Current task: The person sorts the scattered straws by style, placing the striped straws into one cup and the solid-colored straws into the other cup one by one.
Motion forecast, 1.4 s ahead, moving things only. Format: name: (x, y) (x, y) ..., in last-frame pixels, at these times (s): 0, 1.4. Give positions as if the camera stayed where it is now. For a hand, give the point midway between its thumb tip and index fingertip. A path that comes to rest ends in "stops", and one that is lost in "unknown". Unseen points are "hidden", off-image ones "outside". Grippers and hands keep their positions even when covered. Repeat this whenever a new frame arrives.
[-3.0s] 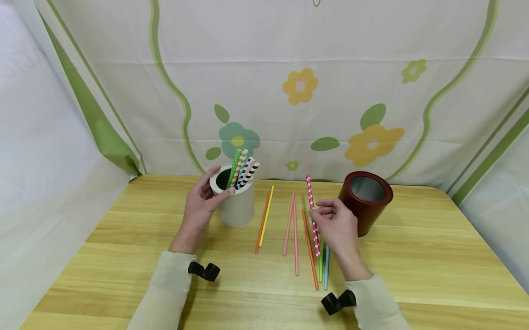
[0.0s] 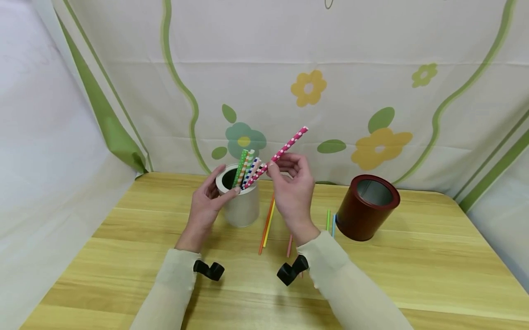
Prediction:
pink and white patterned straw: (275, 158) (256, 171)
right hand: (275, 158) (253, 176)

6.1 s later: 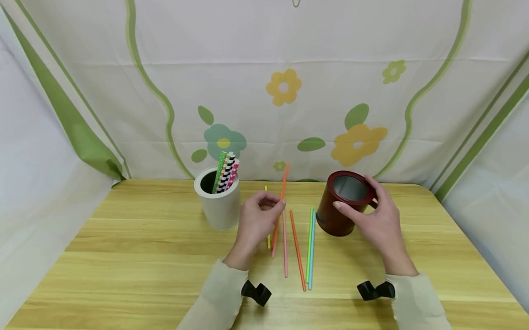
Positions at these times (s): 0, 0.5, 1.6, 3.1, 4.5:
orange straw: (280, 207) (280, 209) (286, 185) (332, 171) (336, 189)
left hand: (283, 203) (282, 203) (290, 184) (340, 185) (307, 186)

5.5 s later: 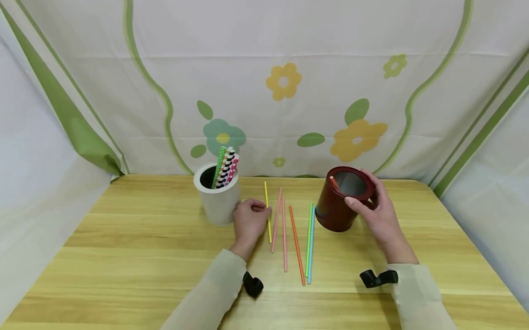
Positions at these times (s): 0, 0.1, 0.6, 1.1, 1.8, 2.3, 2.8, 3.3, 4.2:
yellow straw: (268, 212) (269, 212) (270, 212) (271, 212) (271, 214) (272, 216) (275, 216) (290, 205) (310, 159)
left hand: (269, 209) (269, 210) (270, 209) (270, 209) (272, 212) (271, 211) (276, 209) (292, 199) (312, 157)

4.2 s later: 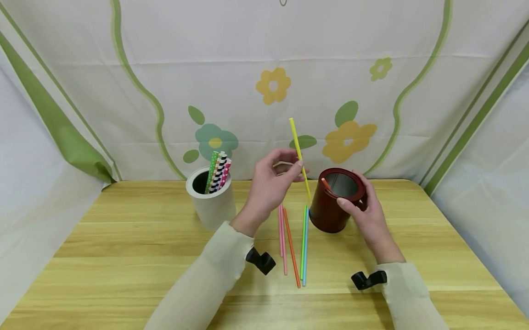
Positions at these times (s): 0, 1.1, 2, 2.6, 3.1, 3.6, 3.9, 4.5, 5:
yellow straw: (301, 161) (312, 169) (315, 175) (327, 183) stops
left hand: (303, 159) (316, 172) (327, 181) (330, 182) (328, 183) (314, 186) (292, 195) (279, 208) (280, 208)

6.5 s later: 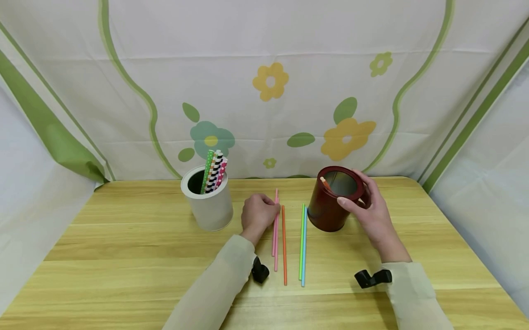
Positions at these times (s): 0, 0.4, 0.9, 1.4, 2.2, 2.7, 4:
pink straw: (275, 223) (275, 222) (275, 221) (273, 218) (271, 218) (280, 198) (293, 177)
left hand: (276, 209) (276, 208) (275, 207) (271, 203) (275, 198) (278, 176) (285, 163)

